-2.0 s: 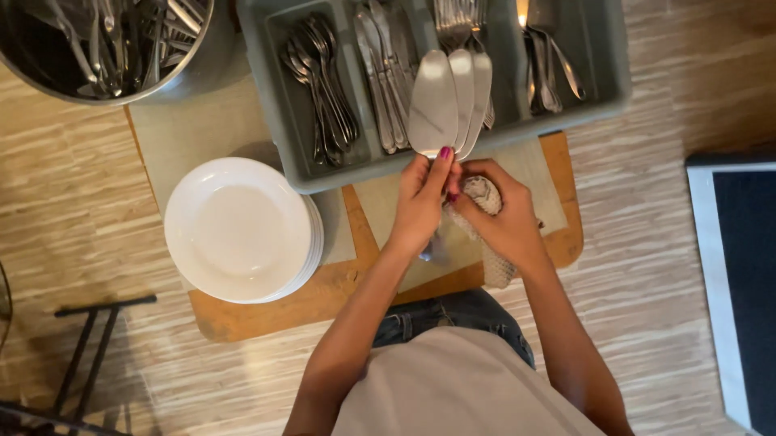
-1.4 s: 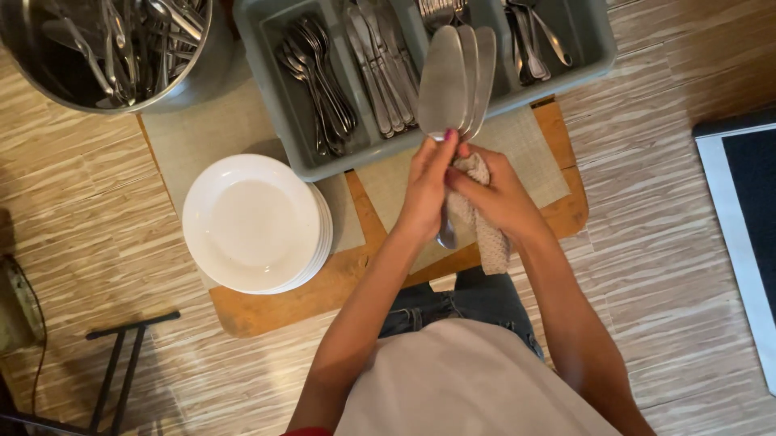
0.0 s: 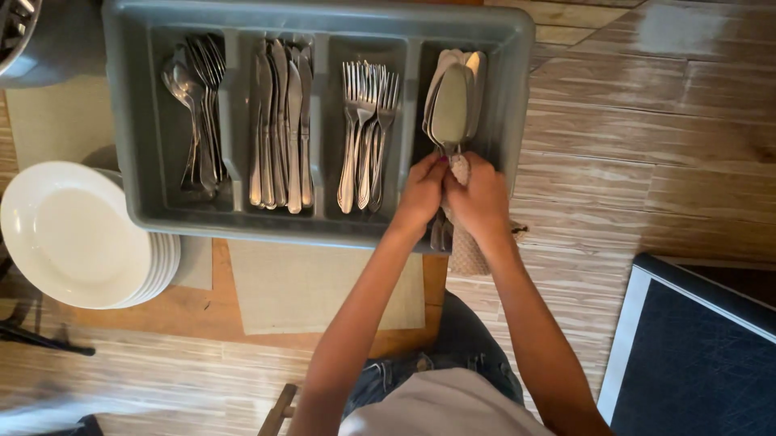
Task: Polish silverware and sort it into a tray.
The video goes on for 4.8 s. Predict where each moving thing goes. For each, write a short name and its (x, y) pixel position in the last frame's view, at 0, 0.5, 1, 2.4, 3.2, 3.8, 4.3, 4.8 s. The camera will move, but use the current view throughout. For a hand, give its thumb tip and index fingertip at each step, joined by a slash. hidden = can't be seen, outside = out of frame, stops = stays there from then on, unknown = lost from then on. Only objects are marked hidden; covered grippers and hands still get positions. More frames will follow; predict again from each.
beige knitted cloth: (466, 240) (459, 234) (457, 237) (287, 291) (143, 322) (79, 260) (72, 192) (62, 164)
left hand: (444, 162)/(455, 157) (444, 162)/(448, 161) (454, 174)/(448, 163) (291, 237)/(303, 235) (165, 265)/(149, 262) (113, 220)/(100, 219) (103, 185)/(86, 180) (101, 155)/(91, 151)
right hand: (449, 166)/(452, 163) (450, 170)/(454, 160) (452, 168)/(463, 157) (273, 269)/(273, 253) (124, 308)/(112, 292) (64, 246)/(54, 228) (57, 179)/(55, 159) (51, 150)/(45, 129)

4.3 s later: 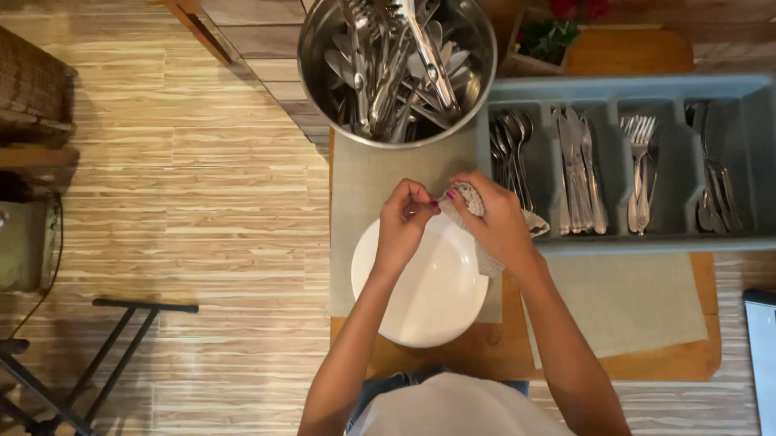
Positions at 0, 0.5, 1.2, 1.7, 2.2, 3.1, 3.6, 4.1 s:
beige knitted cloth: (469, 206) (459, 182) (473, 123) (473, 79) (471, 88) (448, 72) (453, 59) (444, 57)
toothed steel tongs: (360, 61) (360, 61) (372, 57) (383, 55) (398, 64) (381, 59) (387, 48) (385, 45)
toothed steel tongs: (424, 48) (424, 48) (424, 48) (421, 44) (440, 49) (439, 64) stops
left hand: (432, 207)/(426, 201) (425, 182)/(419, 178) (383, 129)/(364, 93) (400, 116)/(391, 88) (369, 93)/(344, 51) (360, 95)/(345, 57) (358, 93)/(341, 58) (354, 95)/(337, 56)
right hand: (454, 194)/(456, 178) (442, 171)/(443, 154) (390, 131)/(368, 88) (398, 102)/(379, 79) (391, 113)/(386, 86) (378, 91)/(369, 79) (375, 100)/(354, 61) (375, 76)/(359, 62)

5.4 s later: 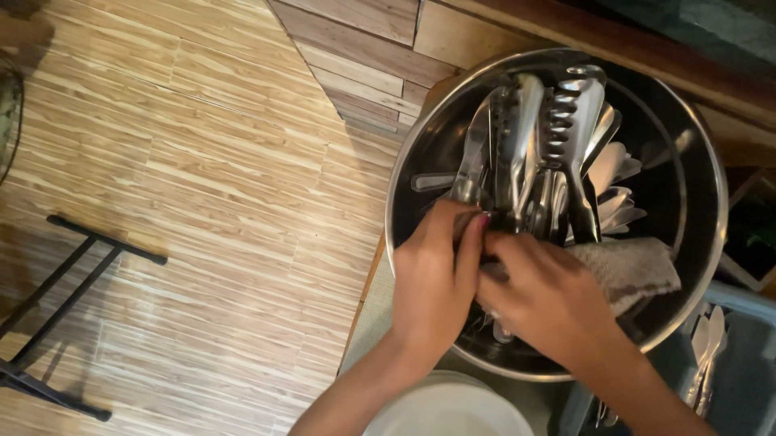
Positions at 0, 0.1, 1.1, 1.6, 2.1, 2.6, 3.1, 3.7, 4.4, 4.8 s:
beige knitted cloth: (624, 269) (619, 263) (578, 337) (633, 355) (607, 337) (603, 374) (601, 383) (631, 422) outside outside
pair of steel cake servers: (475, 223) (473, 232) (425, 323) (445, 315) (440, 286) (449, 292) (385, 300) (410, 280) (548, 400) outside
left hand: (476, 220)/(471, 213) (471, 228)/(464, 227) (433, 331)/(426, 306) (435, 331)/(437, 317) (448, 296)/(431, 278) (466, 298)/(475, 305) (397, 308)/(427, 298) (449, 301)/(477, 309) (540, 433)/outside outside
right hand: (495, 285)/(490, 267) (496, 293)/(488, 278) (452, 326)/(449, 299) (481, 326)/(490, 287) (470, 308)/(477, 287) (481, 322)/(476, 286) (458, 336)/(466, 295) (483, 351)/(492, 333) outside outside

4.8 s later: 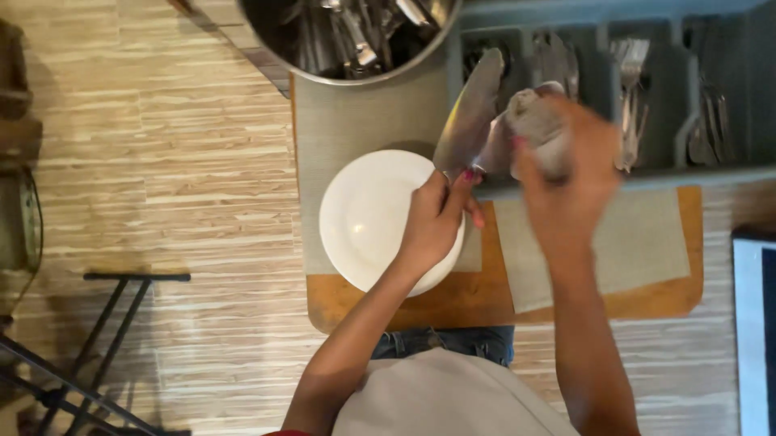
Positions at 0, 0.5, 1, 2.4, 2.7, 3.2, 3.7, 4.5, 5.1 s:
beige knitted cloth: (540, 133) (617, 150) (639, 180) (675, 167) (635, 189) (648, 166) (646, 130) (597, 188) (615, 217)
pair of steel cake servers: (470, 155) (547, 181) (573, 181) (614, 163) (610, 169) (620, 169) (617, 164) (595, 149) (587, 158)
left hand: (466, 177)/(468, 196) (527, 203)/(510, 225) (533, 183)/(555, 204) (576, 178)/(573, 197) (577, 174)/(567, 218) (569, 166)/(582, 203) (585, 185)/(581, 184) (560, 183)/(563, 169) (579, 165)/(576, 137)
right hand: (528, 146)/(555, 105) (621, 163)/(637, 120) (634, 194)/(652, 159) (667, 166)/(684, 143) (646, 170)/(648, 157) (627, 163)/(658, 119) (628, 142)/(676, 111) (589, 186)/(603, 161) (600, 215)/(616, 191)

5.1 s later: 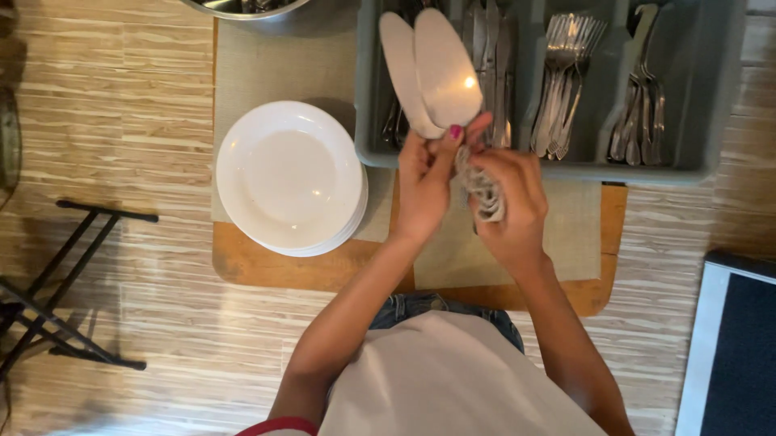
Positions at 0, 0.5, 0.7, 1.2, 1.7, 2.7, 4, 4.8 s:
beige knitted cloth: (483, 188) (487, 206) (471, 206) (471, 201) (567, 204) (626, 183) (583, 198) (359, 109)
pair of steel cake servers: (446, 119) (464, 141) (454, 147) (467, 148) (575, 142) (631, 97) (639, 74) (639, 74)
left hand: (455, 130)/(459, 102) (474, 158)/(478, 142) (460, 163)/(468, 144) (460, 181)/(461, 157) (543, 179)/(556, 157) (624, 129)/(626, 115) (543, 151)/(545, 146) (337, 105)/(337, 106)
right hand: (473, 185)/(478, 158) (473, 202)/(489, 175) (457, 205)/(468, 171) (453, 189)/(459, 175) (553, 182)/(561, 168) (609, 133)/(607, 127) (561, 160)/(568, 146) (340, 105)/(343, 81)

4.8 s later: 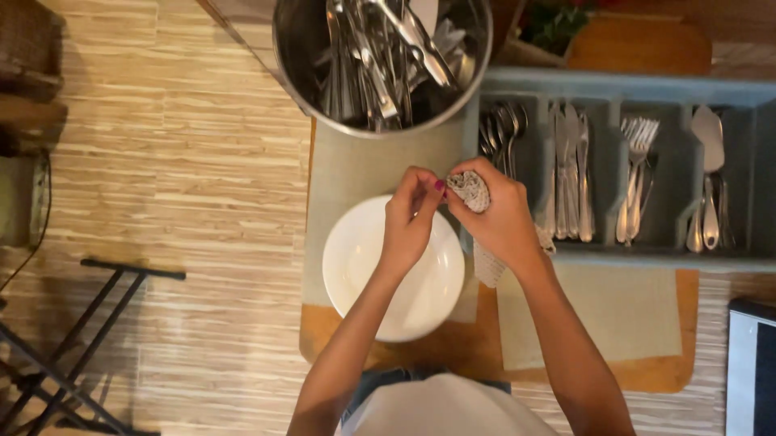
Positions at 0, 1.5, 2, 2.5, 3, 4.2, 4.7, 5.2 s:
beige knitted cloth: (472, 199) (477, 79) (484, 76) (526, 113) (566, 193) (499, 268) (490, 271) (480, 306)
single steel cake server: hidden hidden (461, 10) (496, 58) (550, 125) (453, 248) (455, 276) (488, 248)
left hand: (436, 187)/(436, 187) (426, 42)/outside (459, 63)/(442, 6) (492, 81)/(486, 39) (530, 137)/(527, 132) (439, 253)/(440, 262) (447, 258)/(474, 277) (466, 276)/(478, 267)
right hand: (450, 193)/(456, 171) (433, 52)/(425, 22) (456, 48)/(459, 30) (508, 94)/(513, 63) (568, 170)/(590, 143) (503, 252)/(507, 232) (494, 242)/(520, 222) (487, 293)/(483, 273)

